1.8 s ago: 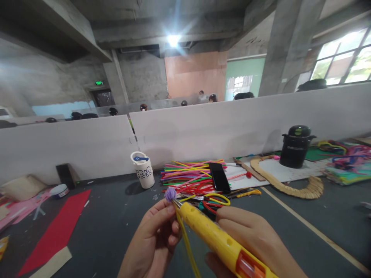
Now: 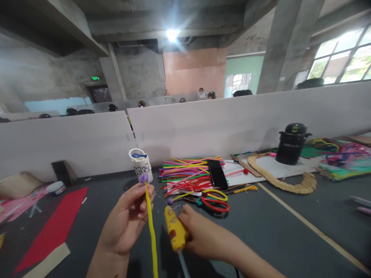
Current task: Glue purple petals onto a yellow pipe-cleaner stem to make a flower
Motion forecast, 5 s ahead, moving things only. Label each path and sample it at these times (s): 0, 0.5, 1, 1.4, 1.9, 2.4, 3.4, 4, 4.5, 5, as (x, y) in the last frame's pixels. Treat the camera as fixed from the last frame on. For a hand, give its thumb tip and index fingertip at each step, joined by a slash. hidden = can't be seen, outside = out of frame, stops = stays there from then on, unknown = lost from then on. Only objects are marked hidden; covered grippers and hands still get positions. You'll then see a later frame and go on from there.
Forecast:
yellow hot glue gun: (176, 230) (174, 251) stops
purple flower on yellow pipe-cleaner stem: (150, 215) (156, 215) (169, 216) (191, 225) (195, 233) (197, 235) (194, 229) (197, 230) stops
left hand: (152, 188)/(145, 190) (155, 187)/(153, 190) (172, 193)/(170, 197) (192, 203)/(192, 200) (198, 206)/(197, 205) (199, 207)/(198, 207) (198, 206)/(193, 214) (199, 206)/(198, 206) (197, 204)/(196, 207) (197, 203)/(194, 206)
right hand: (183, 246)/(178, 236) (178, 215)/(177, 206) (184, 195)/(181, 195) (198, 201)/(197, 206) (201, 202)/(205, 209) (200, 202)/(206, 208) (199, 198)/(196, 203) (198, 201)/(195, 203) (197, 199)/(194, 206) (197, 199)/(191, 202)

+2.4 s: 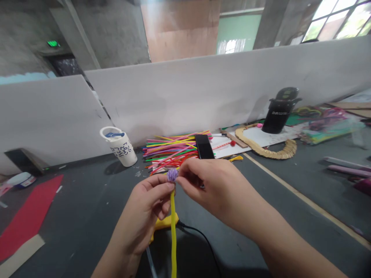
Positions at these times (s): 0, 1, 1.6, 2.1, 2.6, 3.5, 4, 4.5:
purple flower on yellow pipe-cleaner stem: (173, 215) (167, 211) (171, 211) (172, 211) (172, 211) (140, 203) (163, 208) (169, 210)
left hand: (178, 183)/(176, 184) (173, 183)/(167, 193) (176, 183)/(174, 183) (174, 180)/(173, 184) (174, 180)/(171, 184) (142, 171)/(137, 175) (167, 182)/(167, 184) (175, 186)/(170, 189)
right hand: (179, 178)/(186, 184) (174, 175)/(171, 181) (173, 177)/(170, 180) (172, 175)/(169, 184) (172, 176)/(165, 180) (187, 153)/(190, 172) (169, 181)/(167, 162) (178, 179)/(170, 174)

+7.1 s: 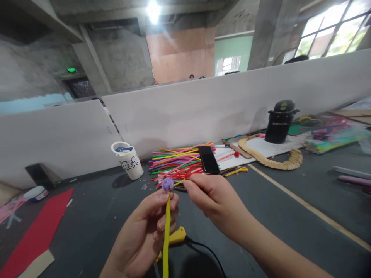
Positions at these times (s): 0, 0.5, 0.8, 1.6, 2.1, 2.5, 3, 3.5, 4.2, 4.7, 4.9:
purple flower on yellow pipe-cleaner stem: (168, 220) (174, 219) (158, 216) (152, 214) (176, 216) (181, 219) (183, 222) (194, 216) (182, 204) (179, 208) (179, 208)
left hand: (173, 196)/(171, 205) (178, 196)/(173, 205) (159, 187)/(157, 192) (151, 181)/(148, 186) (172, 188)/(171, 186) (166, 199)/(167, 179) (162, 197)/(167, 184) (151, 193)/(154, 183) (164, 195)/(164, 174) (159, 196)/(168, 186) (159, 196)/(167, 187)
right hand: (184, 181)/(200, 200) (180, 191)/(175, 196) (197, 164)/(195, 179) (179, 186)/(185, 198) (168, 201)/(170, 208) (174, 209)/(175, 216) (174, 208)/(173, 216) (178, 199)/(179, 206) (180, 195)/(181, 207) (176, 201)/(179, 213) (176, 203)/(178, 214)

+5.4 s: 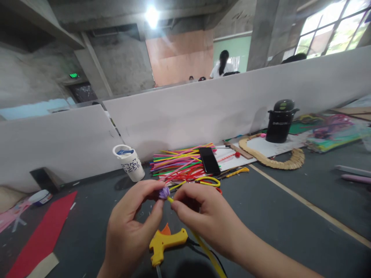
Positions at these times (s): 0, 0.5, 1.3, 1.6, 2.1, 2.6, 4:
purple flower on yellow pipe-cleaner stem: (187, 224) (185, 209) (174, 200) (173, 201) (188, 226) (187, 225) (176, 213)
left hand: (156, 199)/(165, 188) (170, 194)/(166, 179) (169, 196)/(169, 183) (168, 195)/(169, 192) (165, 189)/(165, 190) (167, 194)/(168, 196) (183, 196)/(184, 205)
right hand: (174, 204)/(176, 213) (178, 196)/(178, 204) (179, 205)/(182, 217) (178, 210)/(176, 217) (175, 204)/(178, 211) (177, 208)/(179, 212) (176, 199)/(175, 190)

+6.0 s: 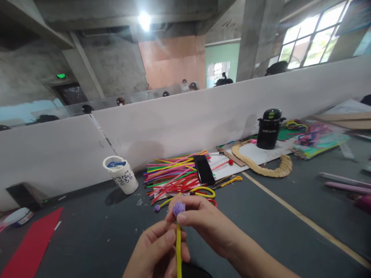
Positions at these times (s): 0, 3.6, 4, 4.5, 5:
purple flower on yellow pipe-cleaner stem: (179, 236) (170, 240) (164, 236) (176, 238) (142, 235)
left hand: (179, 228)/(185, 236) (176, 226)/(172, 245) (170, 221)/(173, 229) (179, 219)/(180, 230) (144, 206)/(146, 211)
right hand: (173, 221)/(169, 220) (168, 243)/(170, 224) (176, 203)/(179, 224) (170, 216)/(172, 205) (173, 204)/(172, 203)

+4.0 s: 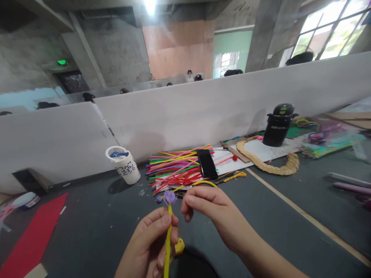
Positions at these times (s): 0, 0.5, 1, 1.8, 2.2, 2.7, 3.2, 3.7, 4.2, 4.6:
purple flower on yellow pipe-cleaner stem: (169, 229) (181, 230) (146, 225) (146, 223) (156, 224) (161, 228) (163, 229) (163, 223) (158, 215) (157, 218)
small purple petal: hidden hidden hidden hidden (160, 197) (164, 201) (164, 205) hidden hidden hidden
left hand: (176, 214)/(178, 221) (184, 212)/(184, 223) (148, 197)/(149, 202) (148, 197)/(152, 200) (160, 200)/(163, 206) (165, 200)/(165, 213) (168, 201)/(166, 212) (168, 203)/(165, 214) (164, 207)/(163, 216) (162, 218)/(161, 221)
right hand: (182, 196)/(185, 217) (176, 209)/(177, 198) (176, 196)/(174, 195) (163, 197)/(164, 191) (163, 196)/(162, 195) (168, 200)/(166, 207) (167, 201)/(167, 209) (165, 199)/(165, 206) (165, 211)/(162, 212) (166, 229)/(159, 233)

